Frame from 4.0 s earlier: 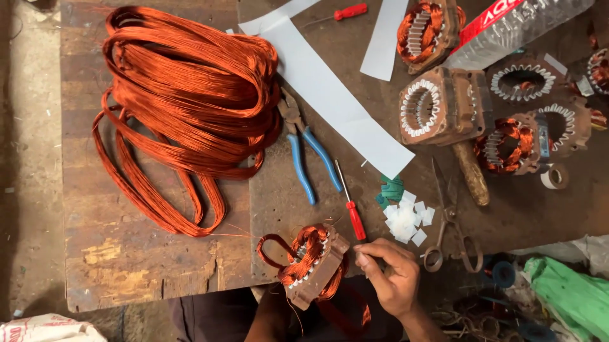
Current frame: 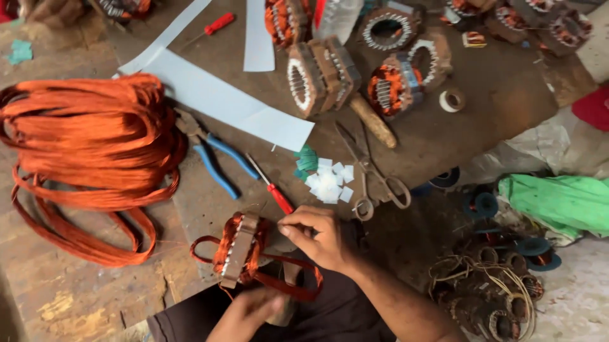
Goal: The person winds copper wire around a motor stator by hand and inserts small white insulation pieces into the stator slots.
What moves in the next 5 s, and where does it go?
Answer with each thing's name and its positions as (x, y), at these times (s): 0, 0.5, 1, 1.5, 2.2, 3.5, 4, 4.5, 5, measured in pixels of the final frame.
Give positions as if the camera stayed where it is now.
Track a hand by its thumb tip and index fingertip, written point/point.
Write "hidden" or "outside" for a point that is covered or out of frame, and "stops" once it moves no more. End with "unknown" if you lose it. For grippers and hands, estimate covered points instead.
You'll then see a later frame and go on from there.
motor stator with copper windings: (241, 249) (241, 249) (241, 249) (241, 249) (241, 249) (226, 248) (227, 247) (222, 237) (218, 234)
small white insulation piece: hidden hidden hidden (306, 220) (276, 287) hidden hidden hidden hidden
left hand: (270, 312)/(277, 303) (156, 263)/(165, 262) (167, 255)/(174, 253) (147, 283)/(159, 282) (267, 296)/(265, 285) (201, 243)/(201, 233) (210, 247)/(207, 237) (205, 239)/(199, 232) (203, 233)/(197, 230)
right hand: (285, 229)/(283, 225) (309, 227)/(307, 223) (300, 210)/(301, 189) (307, 239)/(305, 224) (280, 293)/(277, 277) (249, 257)/(249, 252) (246, 259)/(245, 252) (245, 248)/(247, 245) (250, 250)/(243, 241)

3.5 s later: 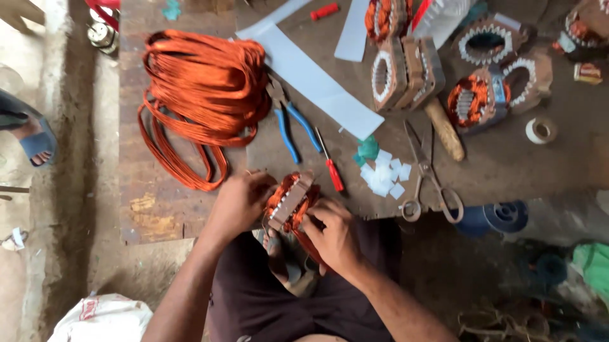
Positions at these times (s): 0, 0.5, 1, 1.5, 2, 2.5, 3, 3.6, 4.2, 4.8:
motor stator with copper windings: (291, 201) (291, 202) (290, 191) (288, 187) (283, 186) (283, 185) (281, 187) (280, 185) (289, 182) (281, 183)
left hand: (272, 190)/(274, 182) (277, 196)/(276, 187) (274, 188)/(271, 181) (275, 182)/(271, 178) (275, 178)/(272, 177) (275, 178)/(270, 178) (269, 179)/(266, 181) (272, 183)/(274, 178) (266, 151)/(268, 150) (266, 182)/(263, 166)
right hand: (306, 218)/(308, 213) (303, 219)/(304, 212) (305, 209)/(307, 207) (309, 212)/(307, 202) (311, 214)/(301, 199) (308, 216)/(302, 196) (298, 226)/(299, 201) (299, 221)/(298, 200) (352, 221)/(350, 212) (301, 198)/(299, 197)

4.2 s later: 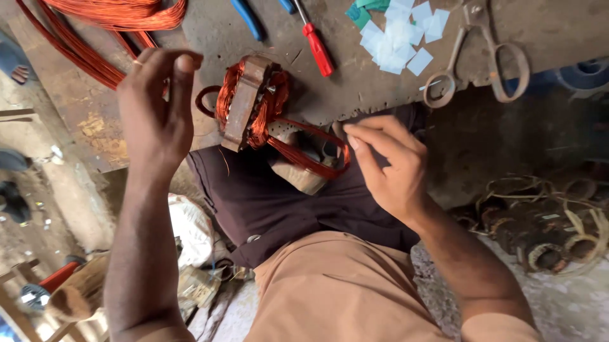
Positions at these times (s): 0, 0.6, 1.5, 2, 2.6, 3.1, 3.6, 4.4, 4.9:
motor stator with copper windings: (248, 102) (242, 101) (247, 108) (244, 108) (248, 105) (246, 111) (240, 112) (247, 117) (241, 107)
left hand: (195, 64)/(203, 58) (224, 103)/(216, 78) (229, 109)/(229, 91) (224, 109)/(225, 92) (232, 107)/(230, 91) (231, 111)/(227, 97) (231, 110)/(227, 98) (235, 117)/(234, 106) (230, 110)/(232, 102)
right hand: (347, 140)/(343, 129) (274, 118)/(271, 117) (280, 126)/(278, 126) (276, 123)/(277, 126) (276, 120)/(281, 124) (266, 131)/(267, 126) (271, 121)/(269, 111) (275, 137)/(276, 129) (274, 122)/(276, 116)

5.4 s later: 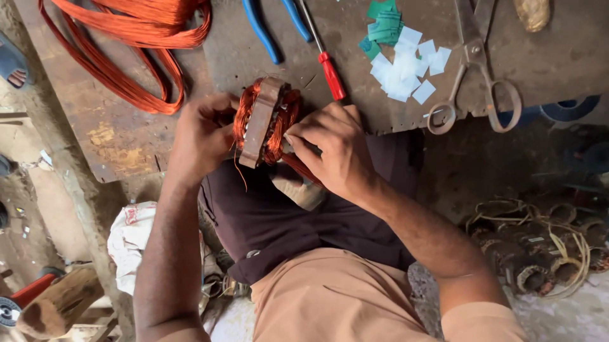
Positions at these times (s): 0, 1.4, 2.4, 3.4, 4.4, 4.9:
motor stator with copper windings: (264, 122) (268, 119) (261, 123) (246, 143) (244, 150) (254, 147)
copper wire coil loop: (301, 168) (301, 168) (301, 168) (320, 155) (352, 144) (352, 144)
left hand: (254, 122)/(253, 115) (253, 115)/(254, 97) (255, 125)/(255, 112) (239, 91)/(223, 73) (230, 123)/(220, 100) (245, 117)/(268, 97)
right hand: (292, 138)/(294, 132) (309, 146)/(294, 133) (300, 153)/(285, 147) (363, 175)/(356, 176) (419, 168)/(425, 162) (417, 166)/(419, 155)

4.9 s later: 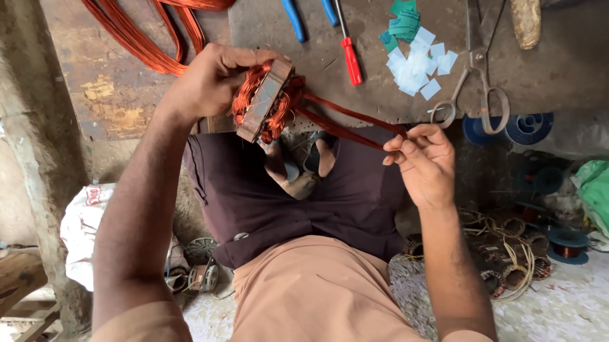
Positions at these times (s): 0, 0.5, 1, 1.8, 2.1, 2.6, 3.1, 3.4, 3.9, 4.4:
copper wire coil loop: (350, 122) (354, 123) (369, 126) (338, 129) (344, 109) (355, 75) (340, 121) (322, 122) (318, 122) (315, 116)
left hand: (255, 76)/(282, 58) (243, 15)/(259, 13) (419, 111)/(409, 105) (435, 100)/(406, 87) (415, 45)/(415, 41) (386, 33)/(381, 28) (286, 13)/(292, 25) (208, 54)/(211, 77) (262, 123)/(275, 109) (270, 103)/(264, 95)
right hand: (409, 145)/(413, 133) (413, 149)/(417, 142) (422, 137)/(424, 128) (376, 149)/(364, 142) (357, 120)/(345, 113) (358, 91)/(349, 74) (316, 135)/(313, 127) (299, 132)/(299, 129) (297, 135)/(300, 133) (296, 123)/(302, 125)

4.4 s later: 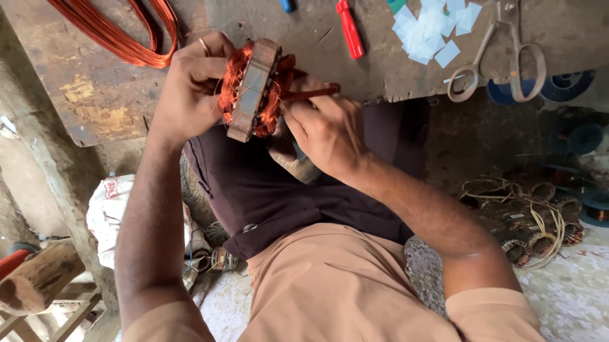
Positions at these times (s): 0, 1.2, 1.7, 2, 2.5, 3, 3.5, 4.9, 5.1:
motor stator with copper windings: (254, 90) (251, 90) (251, 90) (245, 89) (247, 87) (243, 89) (245, 92) (262, 72) (257, 75)
copper wire coil loop: (309, 93) (306, 82) (304, 80) (302, 74) (301, 68) (299, 73) (300, 66) (312, 89) (307, 91)
left hand: (254, 87)/(247, 78) (234, 84)/(237, 75) (230, 76)/(228, 60) (207, 74)/(224, 54) (196, 95)/(212, 59) (223, 80)/(225, 60) (227, 105)/(231, 56) (226, 66)/(217, 34) (214, 67)/(210, 35)
right hand: (286, 108)/(293, 110) (279, 105)/(290, 106) (276, 107)/(291, 108) (283, 102)/(295, 100) (290, 95)/(301, 99) (276, 101)/(299, 107) (295, 87)/(295, 80) (326, 80)/(326, 64) (316, 81)/(324, 71)

